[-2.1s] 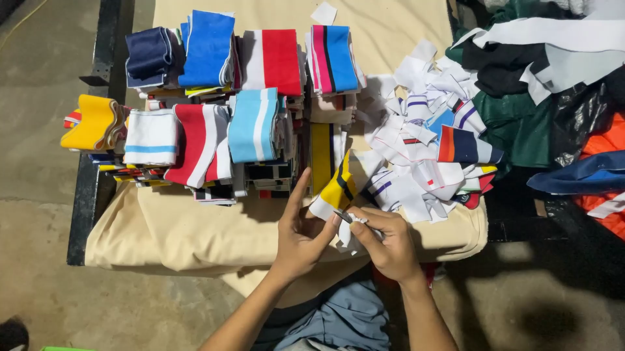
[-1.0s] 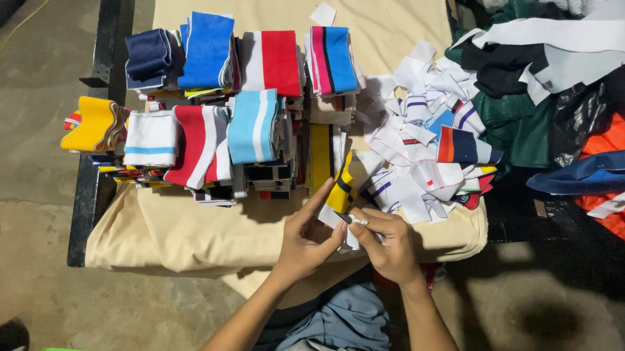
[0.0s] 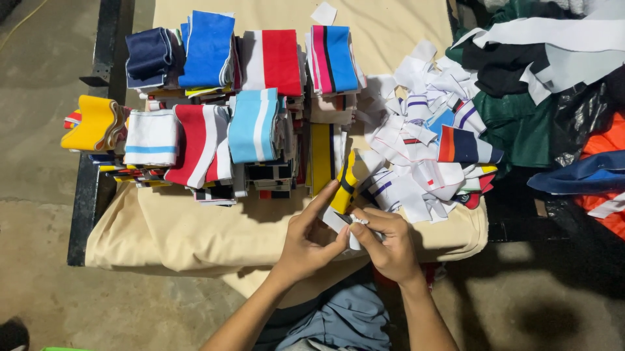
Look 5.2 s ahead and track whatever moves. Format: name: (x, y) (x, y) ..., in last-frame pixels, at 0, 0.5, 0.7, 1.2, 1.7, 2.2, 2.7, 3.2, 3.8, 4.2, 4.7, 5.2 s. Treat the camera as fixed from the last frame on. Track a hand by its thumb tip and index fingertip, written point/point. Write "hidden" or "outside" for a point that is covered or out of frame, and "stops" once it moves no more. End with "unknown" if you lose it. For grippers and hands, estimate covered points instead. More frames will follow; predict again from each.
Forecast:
yellow fabric strip with black stripe and white ends: (345, 191) (346, 190) (346, 190) (347, 188) (343, 185) (349, 185) (363, 198) (358, 191) (353, 187) (343, 181) stops
small thread snips with white-wrapped handle: (358, 222) (359, 222) (360, 221) (360, 221) (362, 218) (389, 201) (396, 212) (387, 199) (366, 220) (358, 225) (360, 217) (360, 214)
left hand: (350, 232)/(333, 185) (352, 239)/(337, 190) (353, 240)/(338, 190) (355, 240)/(341, 190) (325, 207)/(330, 172) (340, 216)/(319, 165) (343, 212)/(336, 179) (346, 220)/(339, 186) (333, 198)/(322, 169) (330, 198)/(311, 161) (338, 210)/(310, 164) (338, 211)/(303, 165)
right hand: (350, 220)/(350, 243) (349, 216)/(352, 245) (351, 217)/(350, 244) (352, 218)/(349, 241) (355, 217)/(345, 210) (362, 198)/(367, 209) (376, 221)/(383, 225) (371, 196)/(367, 197) (351, 220)/(343, 215) (358, 224)/(338, 232) (358, 221)/(354, 236) (353, 218)/(347, 227)

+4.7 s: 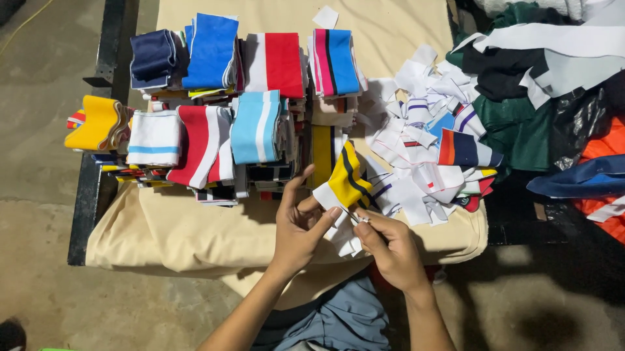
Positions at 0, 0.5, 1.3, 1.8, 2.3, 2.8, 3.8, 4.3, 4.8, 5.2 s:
left hand: (338, 213)/(311, 168) (339, 215)/(304, 169) (339, 215)/(304, 165) (340, 218)/(305, 167) (342, 217)/(305, 167) (342, 219)/(305, 168) (349, 225)/(336, 184) (349, 227)/(338, 185) (351, 229)/(341, 187) (353, 231)/(341, 187)
right hand: (358, 224)/(354, 240) (353, 222)/(347, 231) (353, 222)/(346, 233) (351, 224)/(343, 228) (352, 224)/(342, 229) (353, 223)/(347, 235) (352, 223)/(347, 233) (353, 222)/(341, 219) (354, 221)/(347, 232) (353, 222)/(351, 239)

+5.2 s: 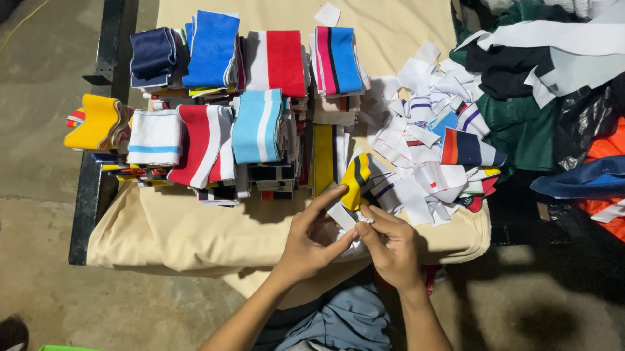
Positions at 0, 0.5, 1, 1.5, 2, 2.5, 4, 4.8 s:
left hand: (355, 232)/(343, 187) (357, 234)/(345, 188) (359, 235)/(348, 188) (340, 215)/(337, 183) (350, 221)/(315, 165) (354, 224)/(339, 180) (360, 234)/(342, 182) (358, 231)/(347, 182)
right hand: (356, 224)/(354, 240) (357, 223)/(352, 237) (356, 223)/(349, 233) (360, 228)/(354, 215) (359, 220)/(345, 208) (357, 222)/(344, 227) (354, 216)/(349, 238) (360, 218)/(354, 239)

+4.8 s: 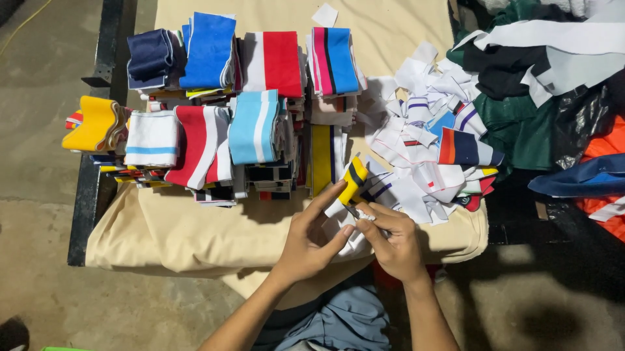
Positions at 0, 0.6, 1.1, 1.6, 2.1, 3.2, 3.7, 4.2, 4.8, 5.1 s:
yellow fabric strip with black stripe and white ends: (352, 184) (335, 193) (338, 195) (336, 195) (337, 195) (339, 195) (341, 196) (344, 196) (344, 192) (338, 195)
left hand: (355, 229)/(344, 180) (344, 221)/(320, 173) (343, 223)/(307, 165) (347, 224)/(310, 168) (346, 224)/(307, 167) (350, 228)/(336, 178) (355, 231)/(341, 178) (355, 235)/(343, 179) (345, 223)/(336, 176) (339, 214)/(329, 177)
right hand: (357, 216)/(352, 237) (354, 219)/(342, 217) (351, 218)/(343, 234) (349, 218)/(344, 237) (352, 217)/(341, 233) (349, 221)/(336, 225) (349, 219)/(340, 235) (352, 217)/(337, 223) (354, 214)/(339, 222) (355, 218)/(341, 219)

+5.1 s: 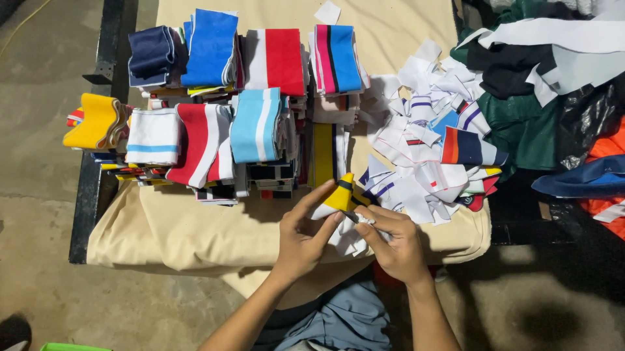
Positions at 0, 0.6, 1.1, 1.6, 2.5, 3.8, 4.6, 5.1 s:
left hand: (340, 214)/(330, 178) (351, 226)/(335, 178) (352, 229)/(337, 177) (355, 231)/(342, 175) (359, 237)/(349, 176) (339, 212)/(328, 181) (345, 220)/(338, 182) (346, 223)/(338, 182)
right hand: (356, 219)/(342, 220) (352, 221)/(339, 216) (352, 223)/(339, 214) (353, 223)/(338, 221) (354, 221)/(353, 243) (356, 217)/(344, 212) (352, 220)/(344, 230) (354, 220)/(337, 216)

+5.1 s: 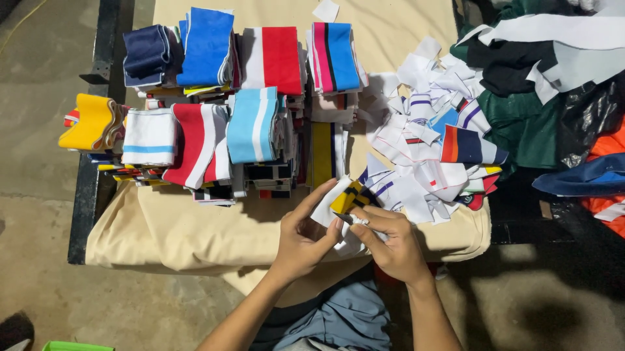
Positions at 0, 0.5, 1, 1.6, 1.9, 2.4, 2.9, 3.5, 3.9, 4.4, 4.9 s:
yellow fabric strip with black stripe and white ends: (344, 199) (344, 201) (344, 200) (347, 203) (348, 203) (349, 203) (345, 200) (355, 209) (344, 208) (346, 200) (347, 200)
small thread snips with white-wrapped handle: (356, 221) (357, 222) (357, 222) (358, 222) (360, 222) (360, 220) (372, 214) (392, 206) (385, 204) (388, 207) (387, 208)
left hand: (344, 222)/(335, 181) (348, 226)/(336, 182) (350, 230)/(337, 184) (352, 230)/(341, 182) (352, 231)/(340, 181) (356, 232)/(343, 181) (347, 228)/(332, 178) (329, 216)/(324, 181) (351, 226)/(333, 195) (343, 215)/(325, 178) (354, 222)/(352, 202)
right hand: (352, 220)/(335, 216) (350, 222)/(339, 233) (350, 219)/(344, 240) (352, 223)/(343, 235) (353, 222)/(346, 239) (354, 219)/(347, 239) (358, 220)/(348, 216) (364, 213)/(371, 215) (351, 212)/(353, 200) (358, 209)/(363, 202) (360, 210)/(362, 208)

